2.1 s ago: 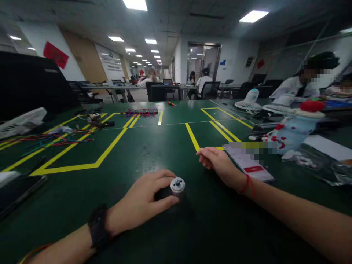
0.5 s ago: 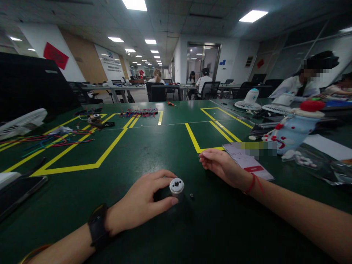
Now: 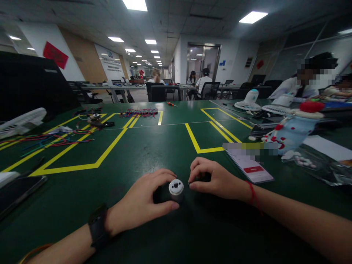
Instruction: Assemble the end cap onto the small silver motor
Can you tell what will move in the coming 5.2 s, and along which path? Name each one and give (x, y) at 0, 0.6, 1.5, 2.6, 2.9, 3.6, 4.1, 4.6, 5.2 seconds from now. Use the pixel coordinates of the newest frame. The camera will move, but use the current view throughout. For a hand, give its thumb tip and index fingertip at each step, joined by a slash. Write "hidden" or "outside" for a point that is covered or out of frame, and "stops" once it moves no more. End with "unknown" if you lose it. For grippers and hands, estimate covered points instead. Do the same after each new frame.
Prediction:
small dark metal end cap: (190, 184) (176, 183) (193, 196) (193, 196) (193, 196) (188, 195) (176, 183) stops
right hand: (191, 190)/(190, 186) (181, 185)/(175, 184) (197, 154)/(195, 161) (201, 167)/(196, 164) (209, 146)/(204, 150) (192, 199)/(188, 193) (179, 184)/(177, 181) (203, 149)/(201, 155) (180, 189)/(176, 184)

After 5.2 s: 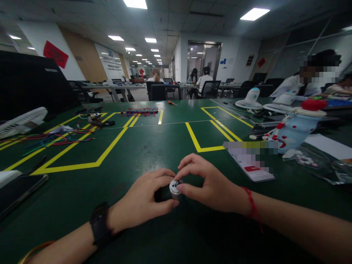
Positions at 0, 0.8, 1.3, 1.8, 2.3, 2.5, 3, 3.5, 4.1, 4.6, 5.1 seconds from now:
small dark metal end cap: (176, 183) (195, 195) (195, 195) (177, 182) (177, 184) (177, 184) (177, 182) (194, 189) (194, 194) (191, 172) (177, 183)
right hand: (181, 188)/(177, 182) (207, 152)/(203, 156) (200, 175)/(196, 166) (179, 188)/(177, 182) (197, 155)/(197, 158) (199, 154)/(199, 157) (181, 185)/(178, 176) (199, 195)/(193, 193) (205, 149)/(201, 152) (192, 179)/(191, 176) (182, 185)/(179, 183)

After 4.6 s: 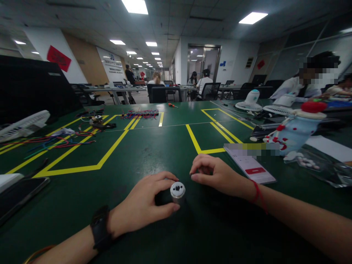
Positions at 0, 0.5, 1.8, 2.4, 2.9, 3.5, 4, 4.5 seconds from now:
small dark metal end cap: (191, 175) (178, 186) (184, 170) (196, 197) (196, 197) (177, 183) (178, 188) (178, 188)
right hand: (192, 182)/(191, 179) (182, 188)/(179, 186) (186, 175)/(184, 173) (200, 174)/(195, 171) (202, 188)/(197, 178) (179, 188)/(177, 183) (194, 161)/(193, 165) (190, 180)/(188, 180)

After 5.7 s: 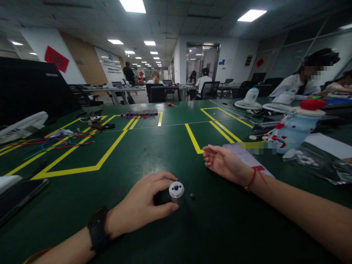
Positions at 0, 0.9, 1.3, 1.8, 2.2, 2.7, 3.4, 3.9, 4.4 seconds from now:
small dark metal end cap: (193, 196) (174, 187) (175, 187) (175, 187) (175, 186) (189, 198) (193, 198) (177, 183) (176, 187)
right hand: (208, 146)/(203, 152) (176, 191)/(171, 188) (197, 154)/(196, 160) (192, 165)/(192, 168) (177, 192)/(173, 187) (195, 201)/(190, 199) (204, 153)/(199, 155) (180, 187)/(178, 182) (192, 161)/(190, 163)

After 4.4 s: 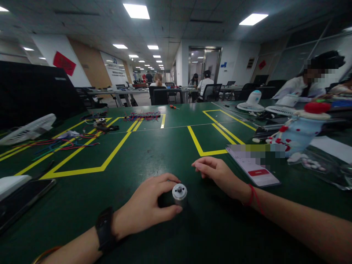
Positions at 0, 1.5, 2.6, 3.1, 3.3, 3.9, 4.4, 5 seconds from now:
small dark metal end cap: (179, 189) (194, 196) (191, 189) (178, 190) (178, 190) (178, 190) (193, 196) (194, 199)
right hand: (196, 163)/(193, 165) (197, 198)/(194, 196) (194, 197)/(191, 191) (189, 173)/(185, 171) (198, 163)/(198, 168) (189, 182)/(186, 180) (197, 201)/(192, 196) (187, 192)/(182, 184)

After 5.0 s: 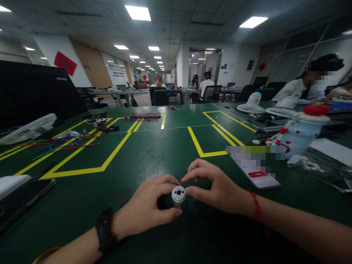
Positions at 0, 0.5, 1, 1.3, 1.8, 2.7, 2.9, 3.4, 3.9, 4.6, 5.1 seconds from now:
small dark metal end cap: (195, 200) (195, 200) (178, 192) (179, 190) (179, 191) (195, 197) (195, 198) (196, 201) (178, 191) stops
right hand: (188, 193)/(182, 184) (200, 206)/(196, 198) (182, 196)/(177, 192) (183, 193)/(177, 191) (206, 155)/(203, 160) (197, 197)/(195, 195) (199, 202)/(195, 200) (201, 195)/(196, 187) (182, 196)/(177, 191) (213, 147)/(212, 159) (183, 193)/(179, 187)

